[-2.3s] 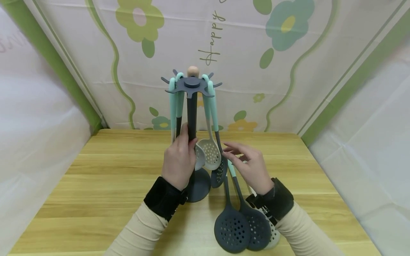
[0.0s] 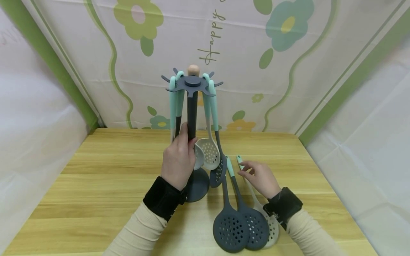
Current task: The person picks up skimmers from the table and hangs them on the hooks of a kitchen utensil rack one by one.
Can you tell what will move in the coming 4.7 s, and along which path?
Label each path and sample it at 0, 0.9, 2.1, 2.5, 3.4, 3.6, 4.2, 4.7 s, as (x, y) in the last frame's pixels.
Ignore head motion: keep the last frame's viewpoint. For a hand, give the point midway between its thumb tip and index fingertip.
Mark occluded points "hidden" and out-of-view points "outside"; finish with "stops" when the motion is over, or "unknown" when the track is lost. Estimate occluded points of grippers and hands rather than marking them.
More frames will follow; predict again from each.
right hand: (240, 170) (246, 177) (248, 183) (247, 184) (247, 188) stops

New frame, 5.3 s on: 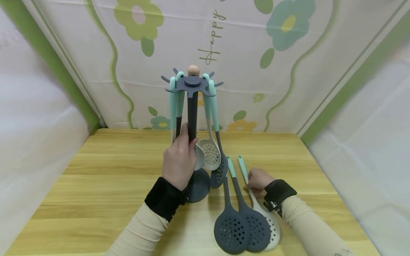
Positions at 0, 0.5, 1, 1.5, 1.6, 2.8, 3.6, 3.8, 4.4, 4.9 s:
white skimmer with mint handle: (258, 206) (257, 206) (256, 204) (259, 198) (259, 198) (265, 193) (266, 189) (267, 187) (267, 180) (267, 176)
right hand: (247, 188) (244, 186) (245, 182) (249, 175) (250, 174) (256, 167) (259, 163) (260, 161) (261, 153) (259, 151)

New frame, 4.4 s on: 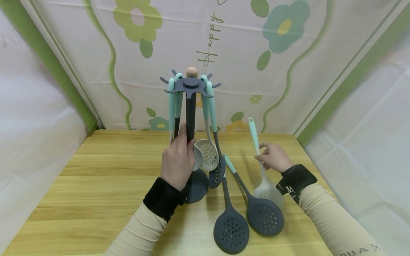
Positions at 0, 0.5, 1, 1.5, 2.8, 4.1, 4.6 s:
white skimmer with mint handle: (265, 180) (264, 176) (265, 174) (265, 172) (264, 165) (254, 157) (246, 158)
right hand: (258, 153) (256, 152) (257, 151) (259, 148) (260, 146) (254, 141) (245, 146)

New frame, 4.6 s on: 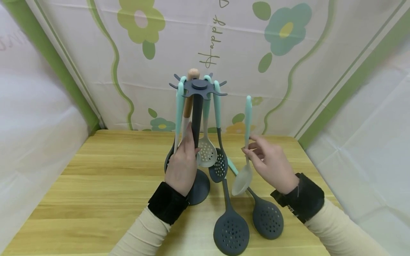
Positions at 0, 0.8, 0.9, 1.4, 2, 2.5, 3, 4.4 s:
white skimmer with mint handle: (247, 159) (239, 160) (238, 159) (233, 158) (231, 158) (228, 157) (222, 157) (218, 157)
right hand: (246, 147) (237, 149) (236, 148) (231, 145) (229, 146) (225, 146) (218, 148) (218, 160)

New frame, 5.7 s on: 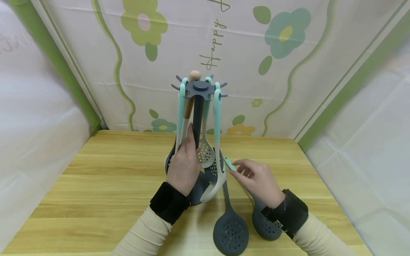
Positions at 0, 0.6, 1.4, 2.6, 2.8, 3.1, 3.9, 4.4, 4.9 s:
dark gray skimmer with mint handle: (255, 201) (255, 201) (255, 201) (255, 200) (255, 200) (255, 200) (256, 187) (252, 178) (250, 172)
right hand: (231, 170) (236, 172) (243, 177) (247, 190) (246, 191) (247, 192) (248, 180) (248, 173) (250, 170)

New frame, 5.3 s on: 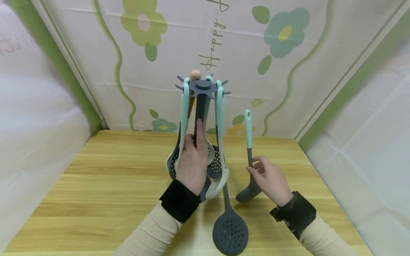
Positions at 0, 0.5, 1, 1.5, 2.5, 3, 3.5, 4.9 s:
dark gray skimmer with mint handle: (250, 165) (250, 160) (249, 159) (243, 160) (232, 159) (230, 160) (227, 161) (215, 158)
left hand: (199, 137) (206, 136) (204, 142) (202, 146) (199, 150) stops
right hand: (251, 166) (250, 165) (249, 164) (244, 168) (233, 169) (230, 170) (227, 171) (224, 173)

